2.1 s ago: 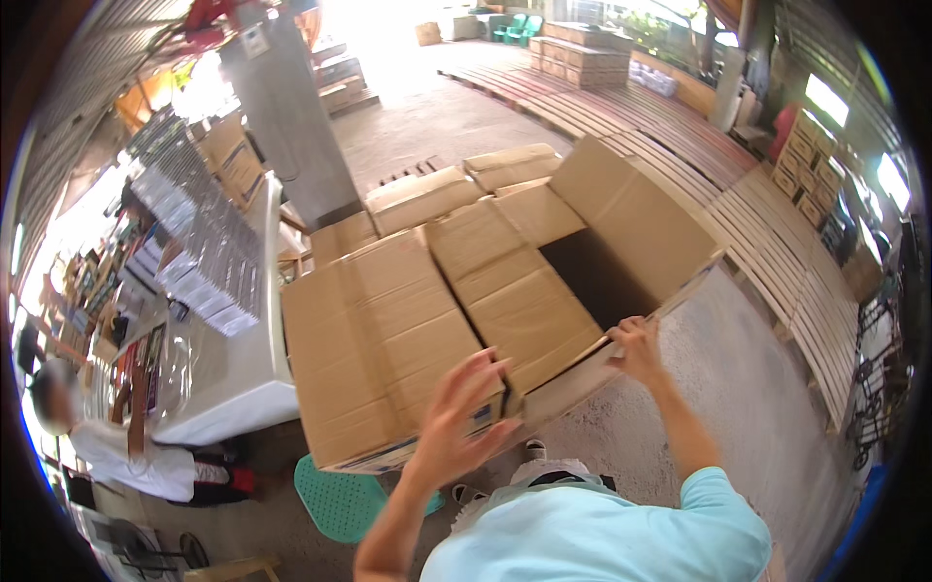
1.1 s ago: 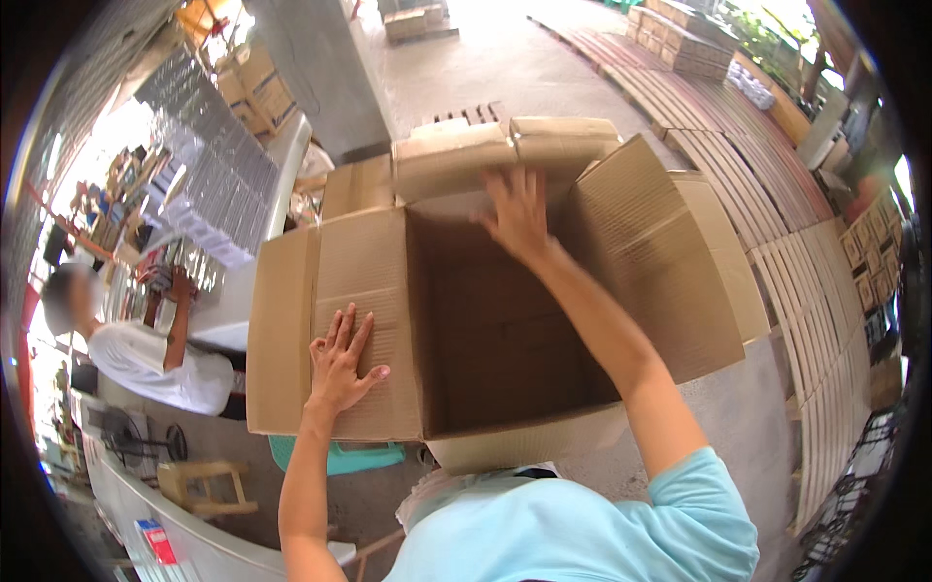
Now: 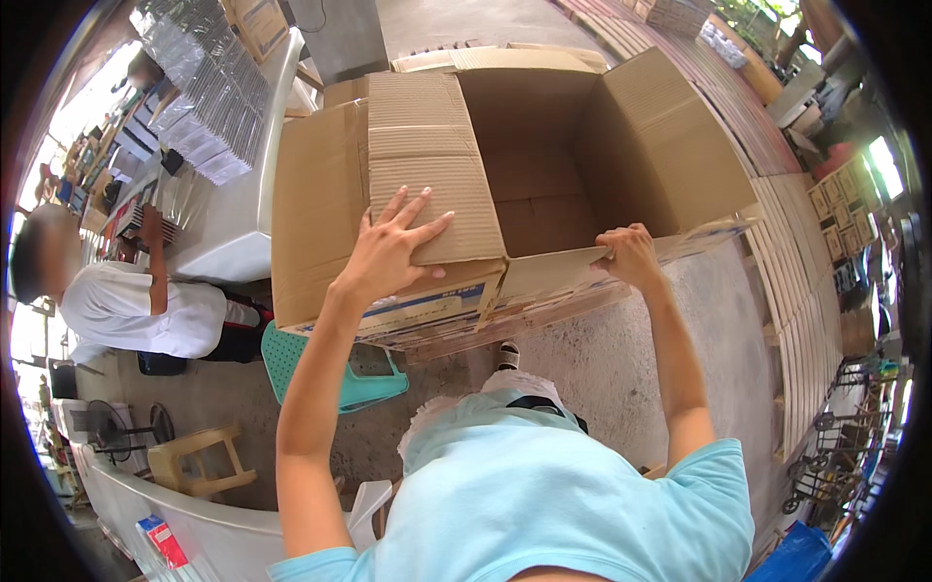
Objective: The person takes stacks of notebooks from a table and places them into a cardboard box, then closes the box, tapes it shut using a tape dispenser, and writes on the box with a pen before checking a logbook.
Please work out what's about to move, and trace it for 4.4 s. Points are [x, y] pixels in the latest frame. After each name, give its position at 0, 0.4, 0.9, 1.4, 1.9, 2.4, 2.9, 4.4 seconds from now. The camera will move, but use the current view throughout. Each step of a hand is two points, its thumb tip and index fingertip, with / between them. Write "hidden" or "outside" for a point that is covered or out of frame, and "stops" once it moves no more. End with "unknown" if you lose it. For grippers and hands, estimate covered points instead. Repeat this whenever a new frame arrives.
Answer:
large brown cardboard box: [550, 182] [557, 182] [546, 172] [546, 168] [529, 119] stops
wrapped purple notebook pack: hidden hidden hidden [179, 95] [179, 95] [179, 95] [195, 107] [543, 159]
wrapped purple notebook pack: hidden hidden hidden [192, 116] [192, 116] [192, 116] [211, 134] [150, 280]
left hand: [436, 274]/[450, 218] [442, 300]/[454, 231] [433, 306]/[437, 241] [429, 307]/[434, 238] [278, 190]/[245, 130] [155, 128]/[171, 130] [173, 158]/[190, 150] [104, 388]/[101, 333]
right hand: [597, 266]/[602, 249] [611, 271]/[615, 247] [614, 278]/[612, 254] [615, 268]/[605, 220] [423, 136]/[453, 59] [199, 71]/[224, 67] [204, 96]/[220, 103] [571, 160]/[581, 152]

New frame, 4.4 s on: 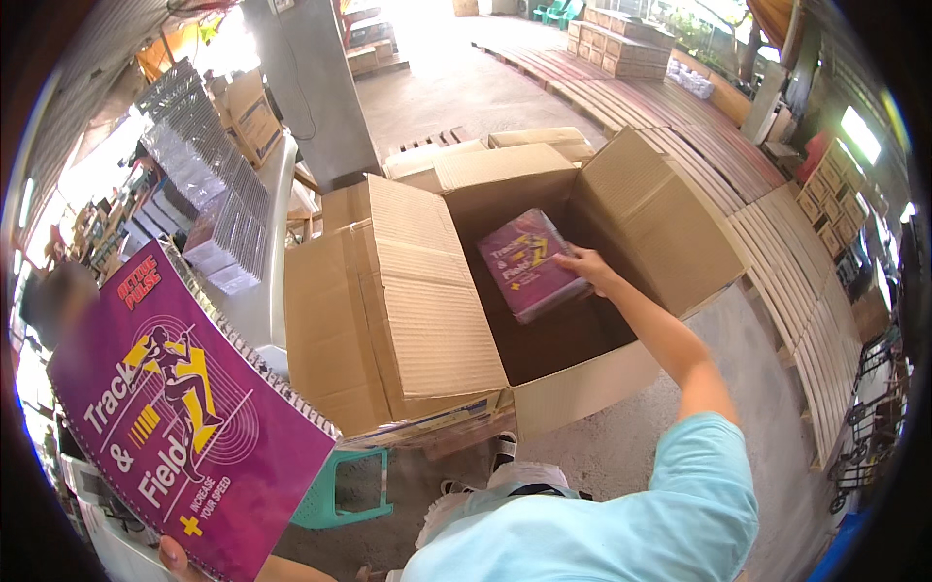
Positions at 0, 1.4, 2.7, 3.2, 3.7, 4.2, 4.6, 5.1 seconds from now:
wrapped purple notebook pack: [530, 263] [480, 273] stops
wrapped purple notebook pack: [189, 415] [535, 261] hidden hidden hidden [529, 262] stops
wrapped purple notebook pack: [216, 230] [216, 230] [204, 226] [211, 247] [184, 206] [548, 225] [515, 354] [507, 336]
wrapped purple notebook pack: [226, 255] [226, 255] [224, 251] [243, 278] [191, 228] [246, 274] [287, 318] [545, 216]
left hand: [158, 499]/[145, 449] [532, 403]/[525, 396] [195, 245]/[210, 252] [205, 299]/[227, 290] [174, 253]/[165, 238] [164, 356]/[184, 313] [248, 437]/[196, 421] [474, 293]/[383, 209]
right hand: [556, 261]/[565, 249] [516, 318]/[520, 273] [211, 221]/[244, 222] [222, 241]/[237, 246] [247, 192]/[242, 202] [592, 226]/[613, 184] [547, 375]/[542, 360] [571, 203]/[591, 147]

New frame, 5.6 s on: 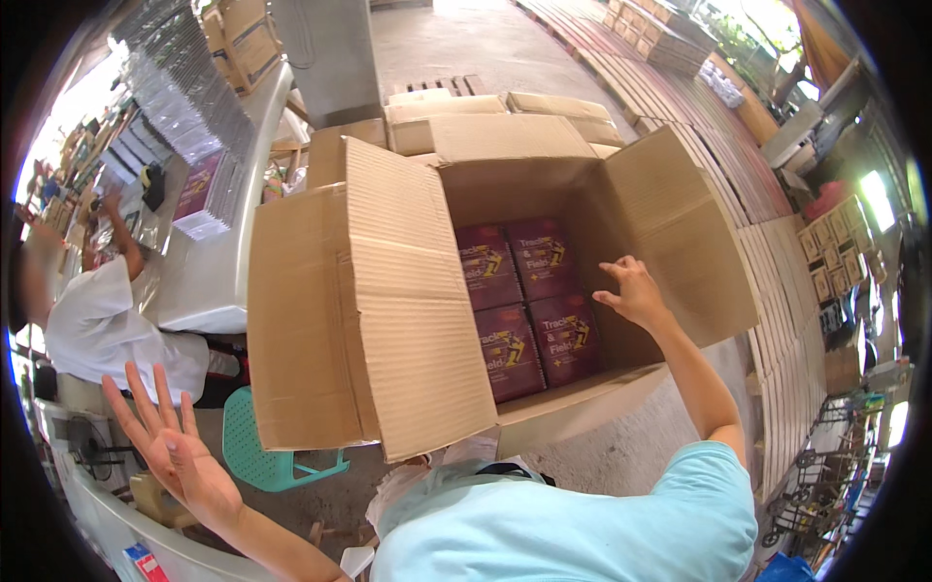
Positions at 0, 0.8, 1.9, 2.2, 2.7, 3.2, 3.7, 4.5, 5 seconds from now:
wrapped purple notebook pack: hidden [114, 58] [135, 21] [128, 33] [101, 153] [568, 214] [508, 248] [482, 260] [482, 260]
wrapped purple notebook pack: hidden [120, 77] [137, 39] [130, 54] [85, 162] [171, 214] [204, 306] [582, 234] [542, 251]
left hand: [158, 435]/[114, 375] [149, 115]/[118, 130] [147, 38]/[128, 51] [112, 67]/[130, 60] [77, 206]/[84, 130] [117, 265]/[146, 203] [127, 423]/[148, 349] [385, 315]/[307, 198] [150, 468]/[133, 437]
right hand: [598, 298]/[605, 266] [234, 94]/[240, 61] unknown

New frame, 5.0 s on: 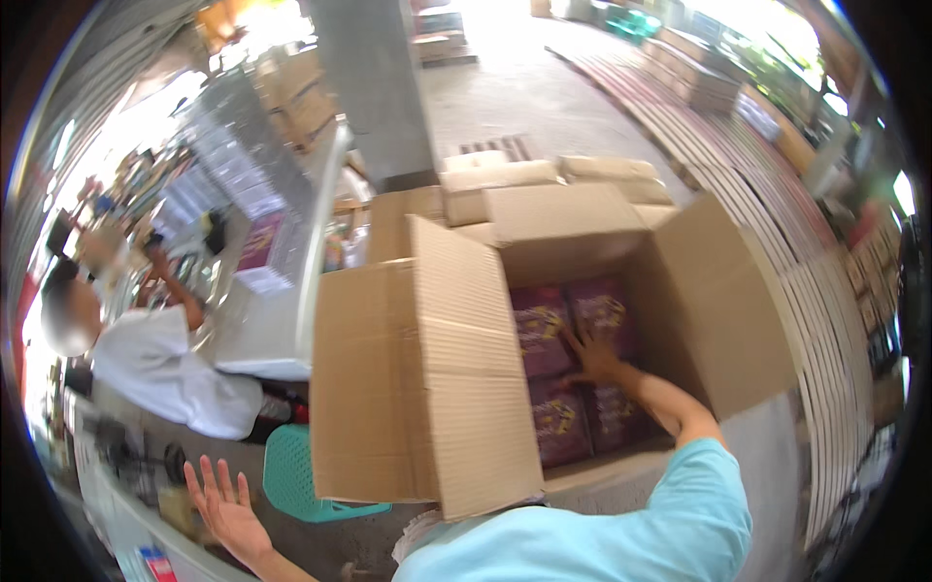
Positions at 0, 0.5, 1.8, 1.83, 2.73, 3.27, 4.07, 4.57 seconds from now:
wrapped purple notebook pack: [204, 104] [204, 104] [205, 103] [204, 104] [260, 274] [639, 436] [679, 357] [578, 423]
wrapped purple notebook pack: [219, 122] [219, 122] [225, 116] [224, 116] [342, 249] [568, 359] [385, 372] [448, 364]
left hand: [203, 494]/[187, 462] [220, 315]/[220, 306] [173, 132]/[203, 127] [172, 135]/[203, 126] [209, 341]/[248, 271] [583, 492]/[585, 404] [296, 455]/[333, 395] [374, 482]/[397, 380]
right hand: [566, 372]/[569, 323] [590, 280]/[595, 253] [222, 73]/[240, 80] [224, 72]/[240, 79] [397, 278]/[375, 268] [675, 428]/[634, 417] [707, 366]/[685, 363] [625, 380]/[601, 345]

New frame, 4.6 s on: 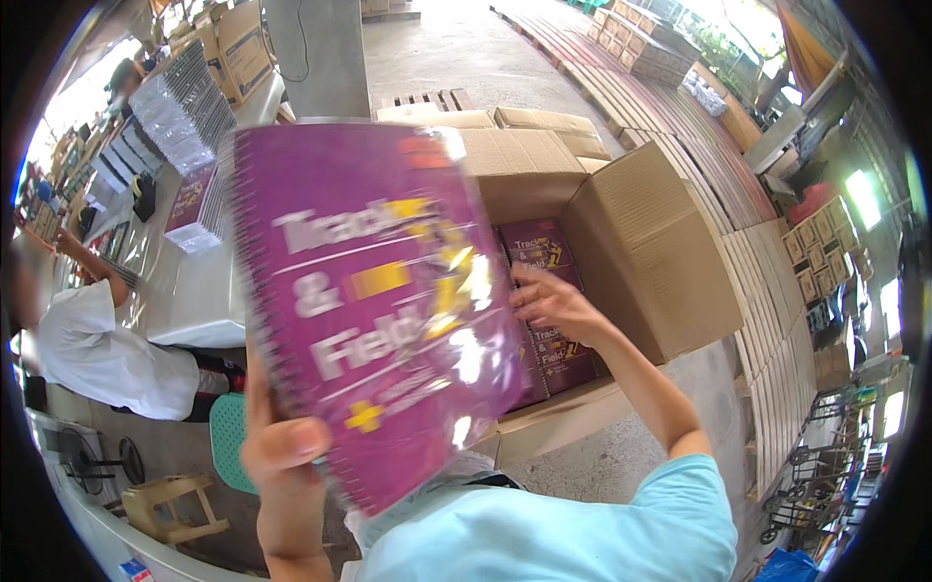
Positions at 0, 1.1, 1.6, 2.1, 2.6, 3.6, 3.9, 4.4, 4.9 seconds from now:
wrapped purple notebook pack: [379, 306] [566, 347] stops
wrapped purple notebook pack: hidden [169, 73] [169, 73] [169, 73] [164, 84] [331, 146] [600, 205] [484, 263] [480, 262]
wrapped purple notebook pack: hidden [174, 98] [174, 98] [174, 98] [173, 105] [200, 199] [172, 250] [190, 251] [596, 221]
left hand: [313, 432]/[327, 312] [170, 384]/[134, 348] [155, 262]/[153, 231] [145, 117]/[136, 127] [142, 108]/[149, 114] [175, 243]/[201, 174] [107, 335]/[125, 275] [124, 440]/[127, 333] [414, 278]/[302, 135]
right hand: [567, 314]/[536, 282] [583, 298]/[595, 264] [229, 137]/[230, 98] [158, 78]/[197, 66] [175, 56]/[184, 67] [404, 110]/[404, 130] [633, 201]/[682, 169] [502, 243]/[525, 220] [632, 203]/[665, 159]

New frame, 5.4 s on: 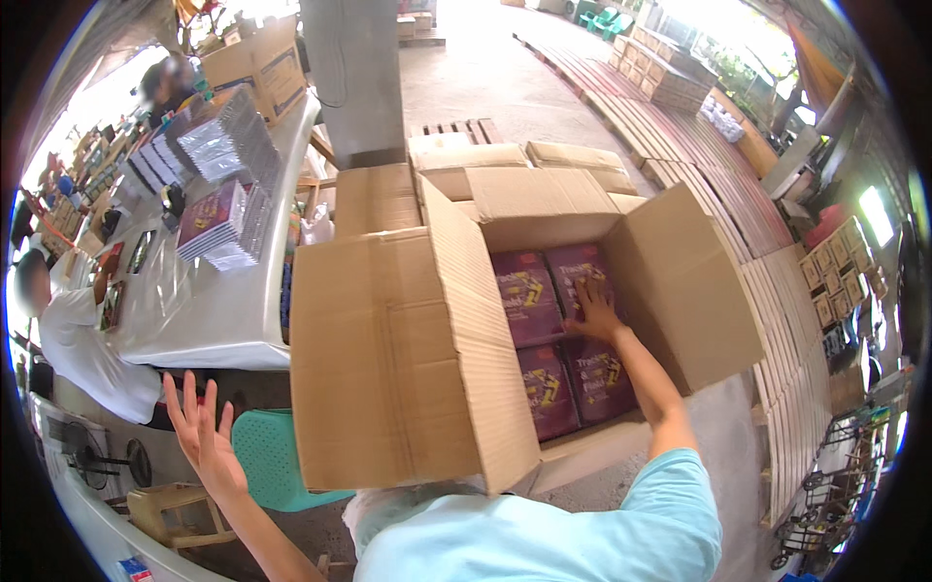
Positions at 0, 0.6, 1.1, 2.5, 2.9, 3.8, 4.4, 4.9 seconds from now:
wrapped purple notebook pack: [213, 218] [213, 218] [213, 218] [208, 212] [117, 53] [550, 396] stops
wrapped purple notebook pack: [237, 242] [237, 242] [237, 242] [198, 220] [132, 203] [309, 336] [621, 363] [632, 377]
left hand: [197, 416]/[165, 380] [124, 260]/[95, 243] [181, 219]/[169, 222] [151, 258]/[130, 205] [79, 264]/[83, 236] [210, 449]/[218, 384] [345, 329]/[267, 237] [272, 310]/[248, 263]
right hand: [562, 323]/[572, 278] [573, 231]/[585, 199] [217, 291]/[218, 249] [239, 239]/[232, 223] outside [577, 359]/[579, 294] [648, 357]/[651, 317] [608, 346]/[618, 324]

